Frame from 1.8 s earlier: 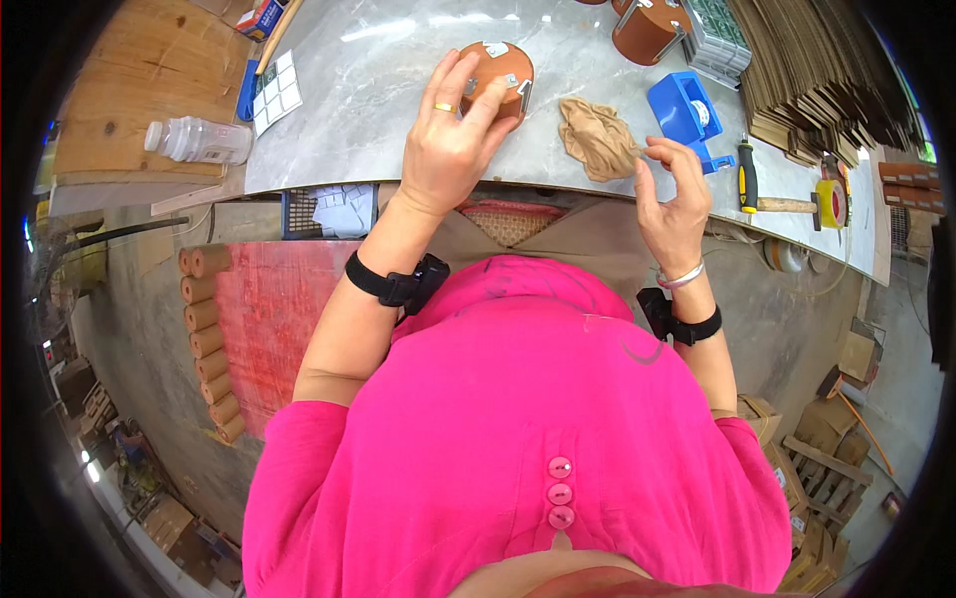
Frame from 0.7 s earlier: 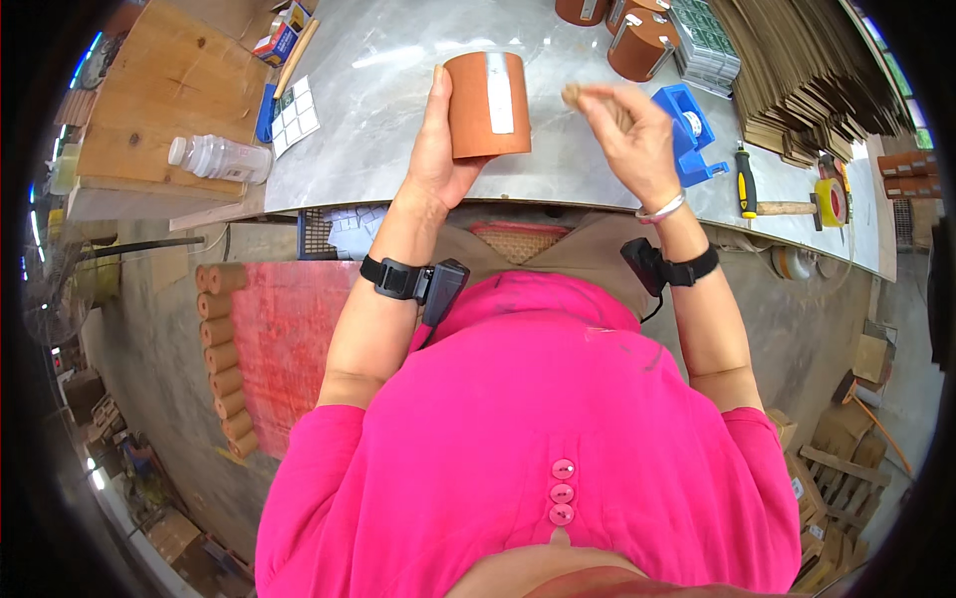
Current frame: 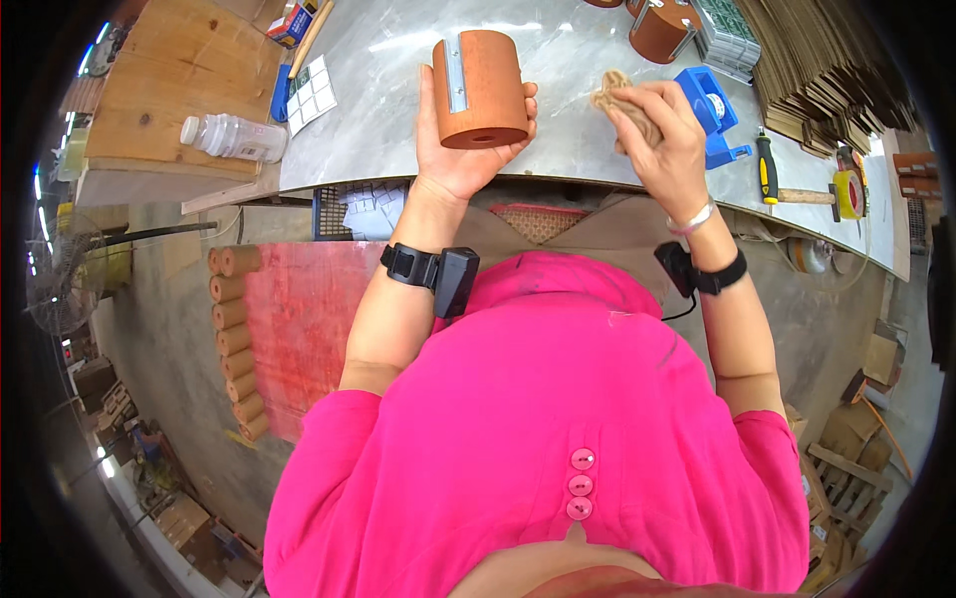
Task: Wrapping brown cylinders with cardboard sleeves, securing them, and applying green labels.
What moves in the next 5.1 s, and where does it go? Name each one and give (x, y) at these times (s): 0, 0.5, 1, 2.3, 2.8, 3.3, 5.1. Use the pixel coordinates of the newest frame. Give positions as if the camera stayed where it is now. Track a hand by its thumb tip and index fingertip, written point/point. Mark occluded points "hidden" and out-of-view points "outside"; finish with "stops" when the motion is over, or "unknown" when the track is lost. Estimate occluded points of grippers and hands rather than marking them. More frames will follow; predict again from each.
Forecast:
brown cylinder with metal strips: (480, 90) (500, 92) (525, 97) (541, 103) (522, 84) stops
white label backing sheet: (309, 96) (309, 96) (309, 96) (330, 80) (409, 20) (525, 59) (449, 109)
green label: hidden hidden hidden (328, 62) (421, 4) (565, 27) (448, 54)
left hand: (419, 71)/(508, 60) (430, 59)/(494, 55) (433, 69)/(488, 70) (365, 89)/(344, 92) (450, 97)/(445, 74) unknown
right hand: (613, 120)/(616, 96) (508, 159)/(537, 72) (505, 132)/(537, 75) (539, 134)/(566, 81) (562, 95)/(560, 54) (588, 98)/(579, 102) (473, 103)/(470, 77)

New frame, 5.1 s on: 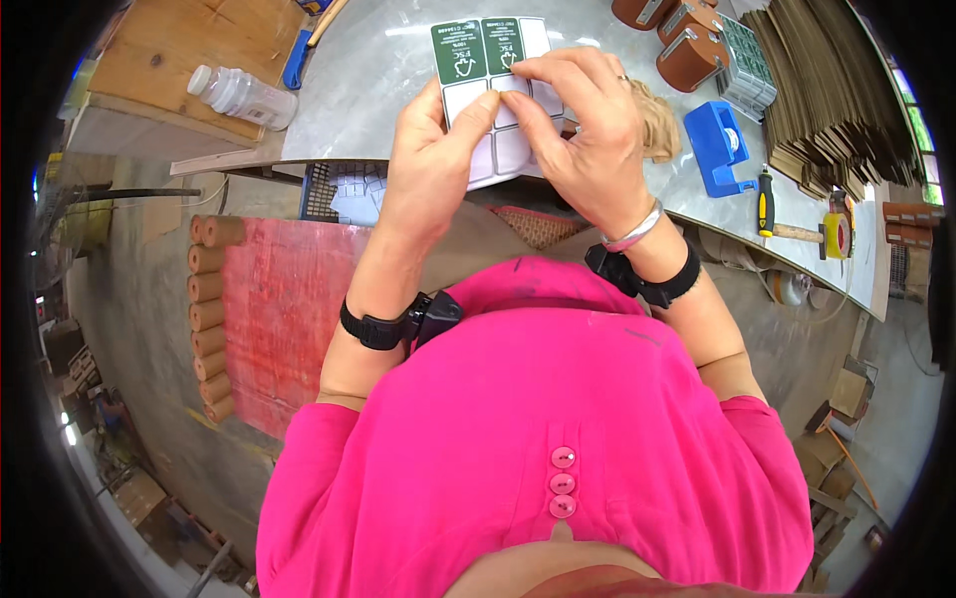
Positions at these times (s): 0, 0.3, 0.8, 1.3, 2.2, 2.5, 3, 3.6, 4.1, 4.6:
brown cylinder with metal strips: (578, 90) (578, 90) (578, 90) (578, 90) (578, 90) (578, 90) (578, 90) (591, 116) (593, 120) (608, 116)
white label backing sheet: (497, 99) (482, 80) (491, 107) (492, 111) (399, 63) stops
green label: (503, 45) (492, 53) (504, 88) (521, 77) (522, 87) (524, 93) (651, 109) (594, 125) stops
left hand: (500, 103)/(505, 76) (494, 95)/(495, 72) (506, 115)/(509, 103) (503, 105)/(506, 83) (519, 84)/(524, 96) (503, 85)/(510, 92) (562, 148)/(503, 65) (553, 92)/(570, 92) (555, 96)/(573, 96) (591, 115)/(579, 90)
right hand: (518, 99)/(524, 72) (520, 97)/(522, 72) (526, 112)/(529, 98) (539, 87)/(539, 81) (536, 116)/(543, 112) (547, 122)/(563, 114) (655, 111)/(653, 118) (609, 117)/(608, 130) (600, 113)/(601, 127) (597, 119)/(612, 126)

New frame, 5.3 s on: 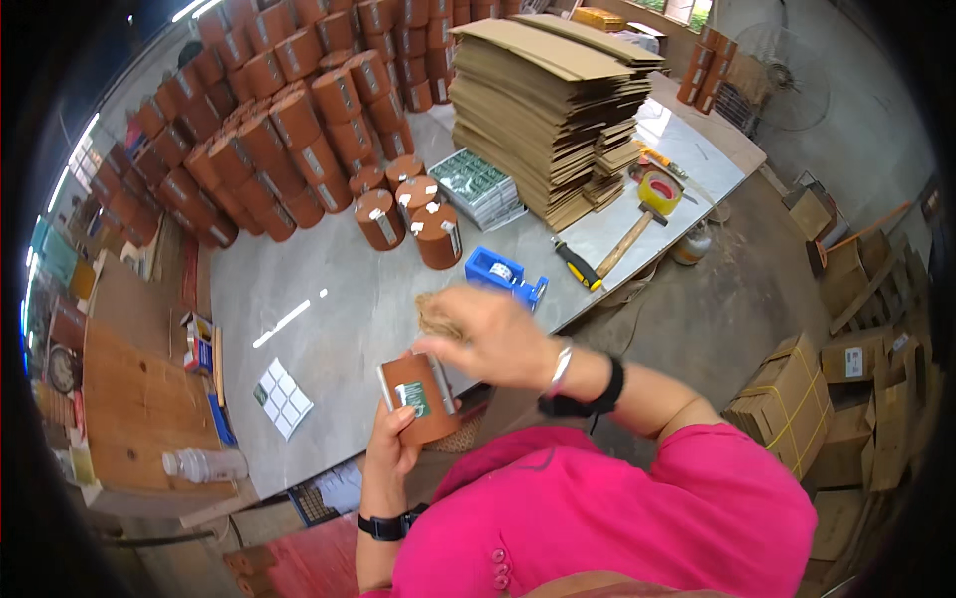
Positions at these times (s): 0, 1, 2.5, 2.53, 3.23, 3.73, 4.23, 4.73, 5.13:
brown cylinder with metal strips: (417, 399) (338, 432) (363, 367) (363, 367) (355, 374) (341, 369) (333, 365) (346, 381) (339, 386)
green label: (412, 399) (322, 430) hidden hidden hidden hidden hidden hidden hidden
cardboard sleeve: (556, 36) (615, 6) (387, 394) (388, 395) (386, 398) (370, 377) (364, 369) (375, 389) (373, 388)
left hand: (412, 414)/(411, 360) (317, 448)/(331, 413) (381, 384)/(344, 342) (381, 384)/(344, 342) (366, 361)/(354, 339) (343, 349)/(354, 337) (362, 369)/(345, 354) (356, 377)/(358, 367) (352, 373)/(358, 366)
right hand: (430, 331)/(441, 301) (597, 25)/(630, 22) (447, 398)/(415, 388) (447, 398)/(415, 388) (429, 382)/(416, 377) (379, 357)/(383, 342) (365, 360)/(357, 336) (370, 368)/(363, 345) (370, 360)/(360, 334)

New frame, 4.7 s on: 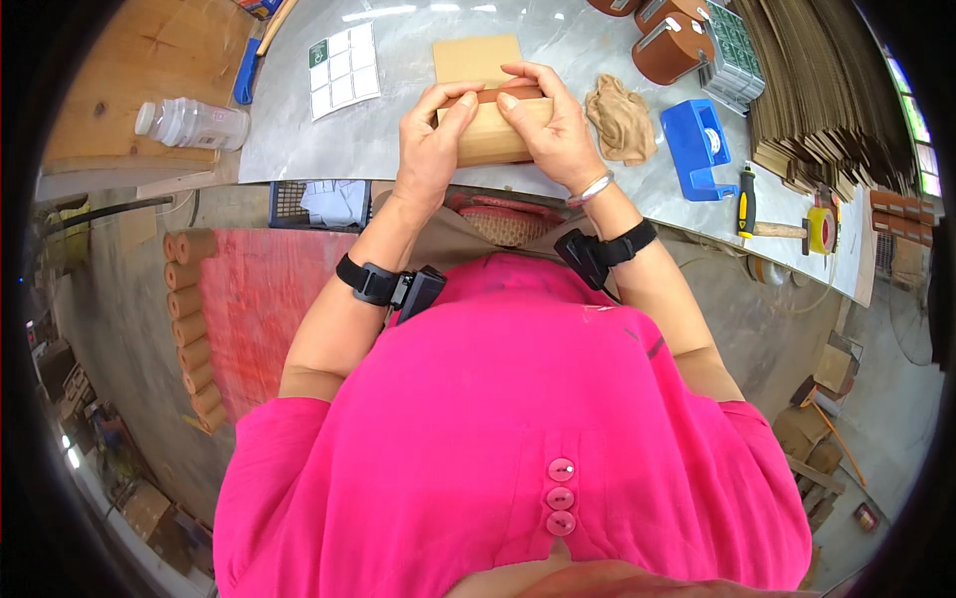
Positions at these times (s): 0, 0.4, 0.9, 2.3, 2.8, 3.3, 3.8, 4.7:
brown cylinder with metal strips: (497, 96) (489, 94) hidden (518, 119) (516, 117) (517, 108) (534, 201) hidden
cardboard sleeve: (491, 127) (490, 124) (466, 90) (511, 155) (508, 153) (510, 139) (528, 154) (687, 101)
left hand: (472, 98)/(480, 89) (468, 91)/(479, 88) (406, 66)/(423, 67) (540, 164)/(507, 84) (532, 167)/(505, 102) (532, 166)/(511, 94) (511, 152)/(551, 123) (700, 101)/(685, 89)
right hand: (502, 100)/(508, 72) (509, 93)/(519, 59) (474, 136)/(477, 65) (494, 166)/(531, 85) (491, 163)/(524, 96) (495, 161)/(528, 86) (539, 163)/(537, 114) (711, 153)/(697, 161)

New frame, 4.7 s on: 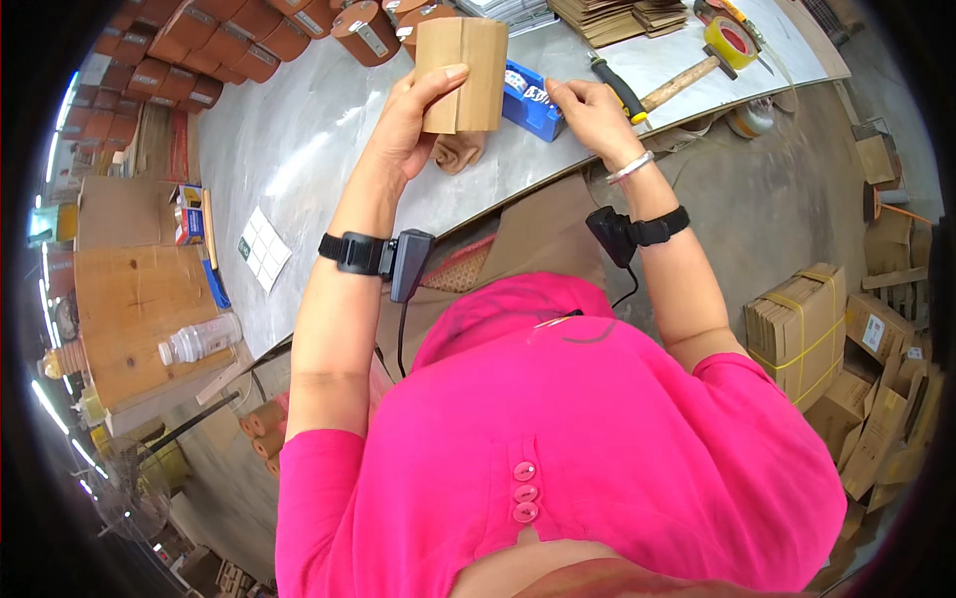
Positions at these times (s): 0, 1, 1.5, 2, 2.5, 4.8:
brown cylinder with metal strips: hidden hidden (494, 47) (432, 105) (254, 294) (280, 447)
cardboard sleeve: (462, 75) (497, 76) (485, 97) (446, 164) (303, 316) (286, 446)
piece of clear tape: (544, 88) (568, 118) (507, 103) (474, 143) hidden hidden
left hand: (454, 69)/(463, 63) (495, 77)/(487, 63) (514, 112)/(477, 70) (476, 157)/(465, 108) (308, 278)/(345, 213) (306, 421)/(292, 419)
right hand: (547, 81)/(554, 96) (570, 123)/(575, 135) (511, 105)/(528, 108) (474, 138)/(522, 84) (388, 242)/(357, 184) (347, 269)/(339, 262)

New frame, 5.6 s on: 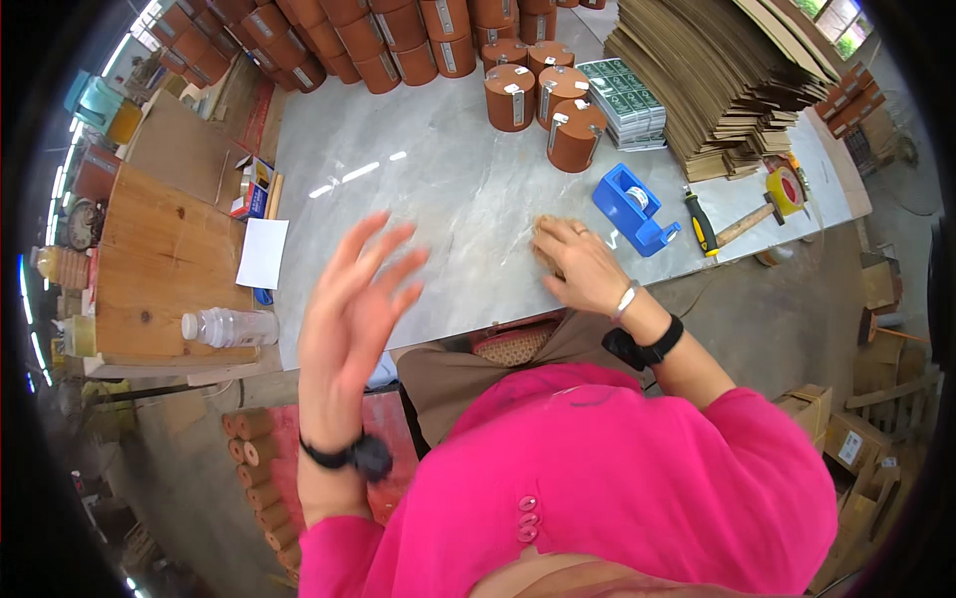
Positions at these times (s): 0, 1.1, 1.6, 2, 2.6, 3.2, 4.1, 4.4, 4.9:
crumpled tan rag: (547, 244) (550, 257) (507, 330) (432, 288) (552, 247) (546, 247) (549, 247) stops
brown cylinder with metal strips: (509, 97) (459, 269) (461, 273) (455, 295) (456, 277) (455, 257) (458, 256) (444, 262) (451, 260)
yellow and black utility knife: (701, 223) (701, 223) (701, 223) (701, 223) (701, 223) (701, 223) (701, 223) (687, 209) (720, 164)
left hand: (367, 255)/(379, 215) (484, 299)/(437, 235) (495, 287)/(444, 244) (490, 285)/(449, 244) (479, 274)/(448, 238) (483, 275)/(441, 230) (478, 275)/(428, 232) (471, 281)/(403, 239) (482, 276)/(420, 239)
right hand: (553, 271)/(538, 239) (556, 269)/(546, 249) (523, 320)/(508, 310) (456, 283)/(444, 282) (561, 243)/(555, 228) (552, 247)/(549, 231) (549, 260)/(549, 231) (674, 210)/(684, 195) (708, 179)/(723, 160)

